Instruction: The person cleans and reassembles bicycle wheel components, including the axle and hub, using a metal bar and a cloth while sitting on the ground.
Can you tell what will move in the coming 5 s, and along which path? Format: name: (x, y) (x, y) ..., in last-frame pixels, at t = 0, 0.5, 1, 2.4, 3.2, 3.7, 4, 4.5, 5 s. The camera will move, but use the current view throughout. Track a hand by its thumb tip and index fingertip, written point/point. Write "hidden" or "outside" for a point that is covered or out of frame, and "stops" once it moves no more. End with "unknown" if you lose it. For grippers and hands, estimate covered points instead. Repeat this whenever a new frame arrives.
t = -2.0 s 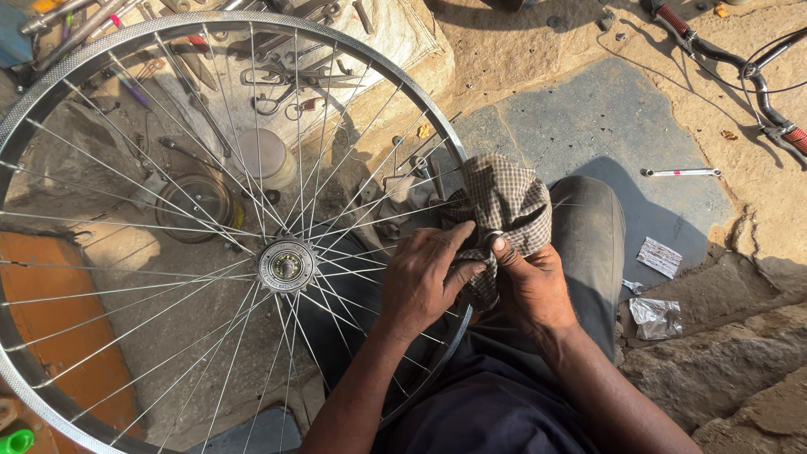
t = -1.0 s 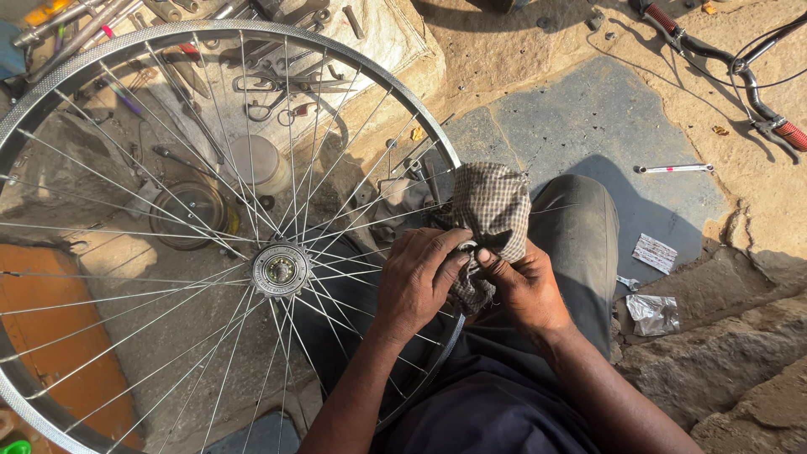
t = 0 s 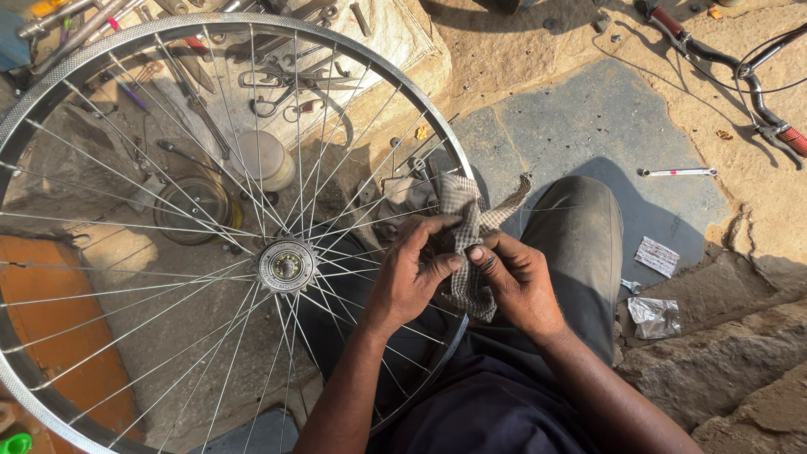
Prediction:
checkered cloth: (469, 236) (482, 238) (487, 241) (475, 254) (535, 218) (471, 219) (461, 211) stops
small metal bearing cup ring: (456, 257) (450, 262) (473, 270) (444, 237) (401, 244) (403, 246) (422, 242) (448, 235) (447, 239)
left hand: (458, 256)/(451, 226) (454, 269)/(459, 251) (473, 274)/(476, 258) (447, 241)/(447, 230) (360, 222)/(403, 191) (352, 237)/(398, 177) (383, 248)/(407, 180) (444, 245)/(442, 231) (445, 245)/(446, 231)
right hand: (475, 253)/(474, 263) (472, 269)/(483, 288) (466, 278)/(490, 289) (530, 219)/(534, 220) (656, 193)/(639, 206) (414, 267)/(408, 243) (430, 259)/(431, 241) (461, 240)/(458, 228) (462, 244)/(456, 239)

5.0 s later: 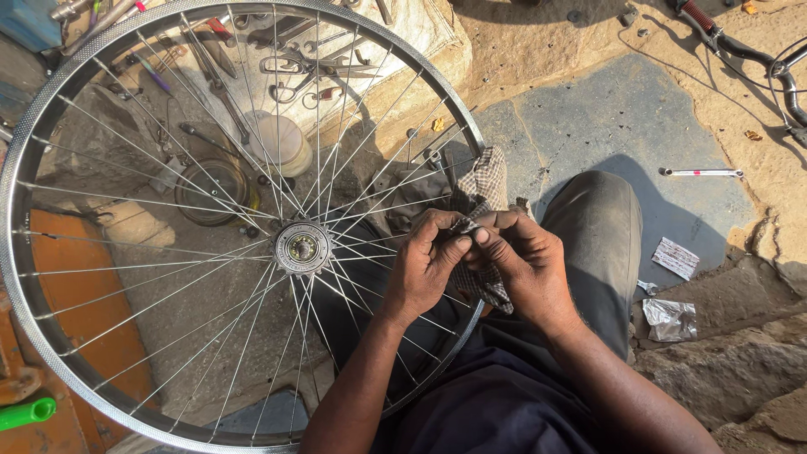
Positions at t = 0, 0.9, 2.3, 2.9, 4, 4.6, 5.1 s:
checkered cloth: (485, 208) (487, 208) (482, 230) (484, 236) (628, 165) (496, 166) (496, 166)
small metal bearing cup ring: (467, 232) (463, 237) (476, 232) (484, 234) (367, 219) (186, 233) (248, 239)
left hand: (464, 237)/(465, 224) (460, 238)/(465, 232) (464, 241)/(463, 231) (480, 247)/(474, 237) (351, 218)/(362, 209) (173, 244)/(174, 242) (267, 255)/(226, 238)
right hand: (481, 237)/(475, 233) (474, 251)/(469, 244) (489, 240)/(484, 229) (485, 242)/(487, 233) (790, 127)/(787, 115) (475, 238)/(470, 216) (456, 215)/(445, 189)

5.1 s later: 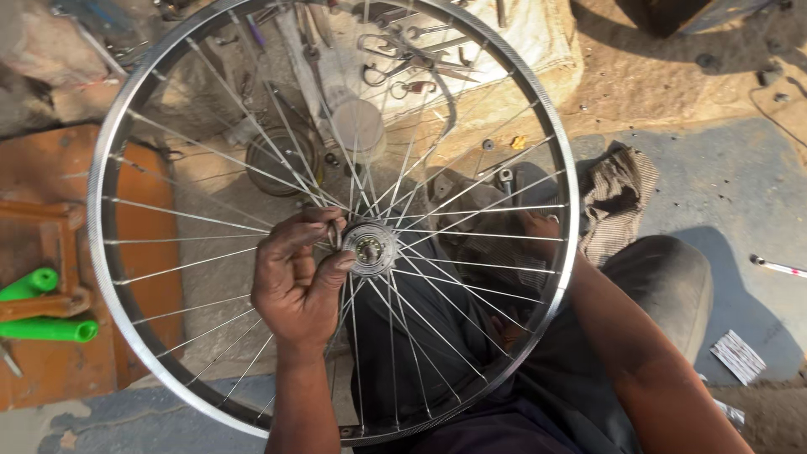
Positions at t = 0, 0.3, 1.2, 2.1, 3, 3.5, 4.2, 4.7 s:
spoked bicycle wheel: (368, 248) (367, 248) (367, 247) (375, 234) stops
small metal bearing cup ring: (335, 236) (361, 267) (358, 261) (367, 245) stops
dark metal bar with flared head: (518, 202) (524, 218) (533, 207) (704, 226) (583, 278) (463, 331) (458, 331) (468, 331)
left hand: (349, 257)/(315, 229) (389, 298)/(359, 251) (391, 272)/(363, 241) (392, 269)/(362, 231) (380, 262)/(359, 232) stops
right hand: (516, 237)/(513, 207) (512, 226)/(518, 232) (527, 210)/(523, 207) (700, 239)/(679, 247) (629, 287)/(605, 259) (450, 305)/(452, 256) (440, 301)/(443, 260) (453, 301)/(452, 262)

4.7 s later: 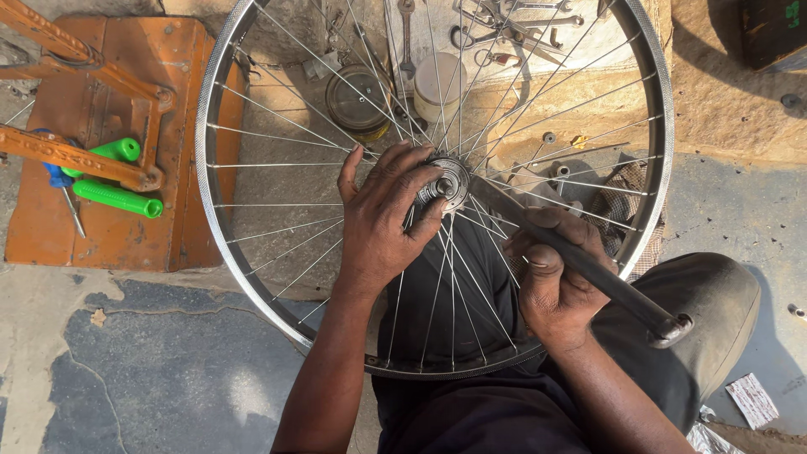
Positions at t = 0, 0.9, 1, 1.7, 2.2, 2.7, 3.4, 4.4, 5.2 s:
dark metal bar with flared head: (575, 257) (549, 239) (563, 246) (541, 241) (563, 265) (575, 272) (552, 260) (547, 238) (548, 297)
left hand: (445, 205)/(438, 173) (442, 204)/(434, 171) (442, 204)/(434, 171) (442, 201)/(435, 167) (445, 200)/(437, 166) (441, 200)/(441, 165) (444, 200)/(438, 162) (440, 196)/(433, 160) (431, 189)/(445, 157)
right hand: (531, 250)/(532, 217) (506, 232)/(509, 210) (522, 235)/(524, 207) (511, 233)/(514, 213) (517, 236)/(520, 218) (532, 247)/(534, 222) (512, 237)/(515, 215) (512, 221)/(514, 208) (498, 254)/(504, 230)

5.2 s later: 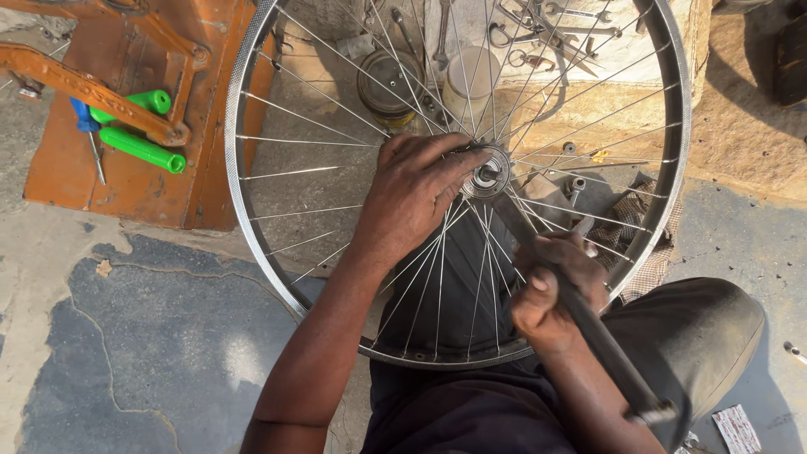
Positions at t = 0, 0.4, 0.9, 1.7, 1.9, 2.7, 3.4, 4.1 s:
dark metal bar with flared head: (576, 306) (560, 267) (602, 262) (523, 169) (523, 162) (506, 152) (499, 156) (573, 248)
left hand: (462, 185)/(481, 155) (472, 182)/(486, 151) (481, 196)/(482, 155) (479, 197)/(483, 156) (482, 197)/(484, 157) (471, 186)/(477, 156) (473, 194)/(476, 155) (470, 197)/(473, 162)
right hand: (530, 258)/(537, 235) (535, 246)/(544, 230) (570, 238)/(566, 219) (485, 197)/(505, 172) (487, 193)/(504, 167) (481, 191)/(498, 157) (492, 191)/(500, 172) (533, 241)/(562, 227)

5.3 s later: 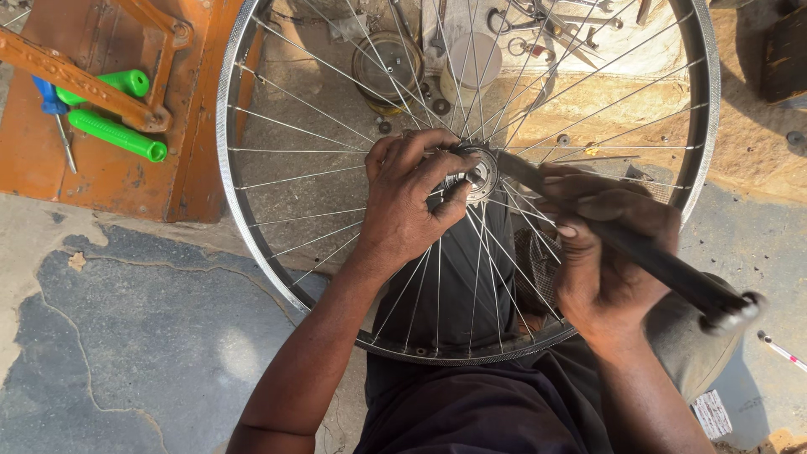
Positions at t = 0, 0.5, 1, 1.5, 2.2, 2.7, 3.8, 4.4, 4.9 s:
dark metal bar with flared head: (620, 236) (596, 206) (614, 206) (643, 185) (643, 197) (599, 182) (604, 226) (635, 221) (650, 207)
left hand: (469, 196)/(470, 168) (473, 197)/(474, 169) (477, 199)/(471, 171) (481, 198)/(469, 173) (486, 194)/(467, 150) (465, 204)/(446, 130) (259, 206)/(213, 171) (258, 219)/(211, 182) (265, 232)/(216, 196)
right hand: (558, 221)/(590, 205) (553, 192)/(582, 180) (556, 187)/(586, 167) (571, 173)/(595, 159) (568, 182)/(585, 170) (536, 173)/(547, 160) (552, 189)/(571, 181) (596, 199)/(621, 187) (597, 179)/(614, 172)

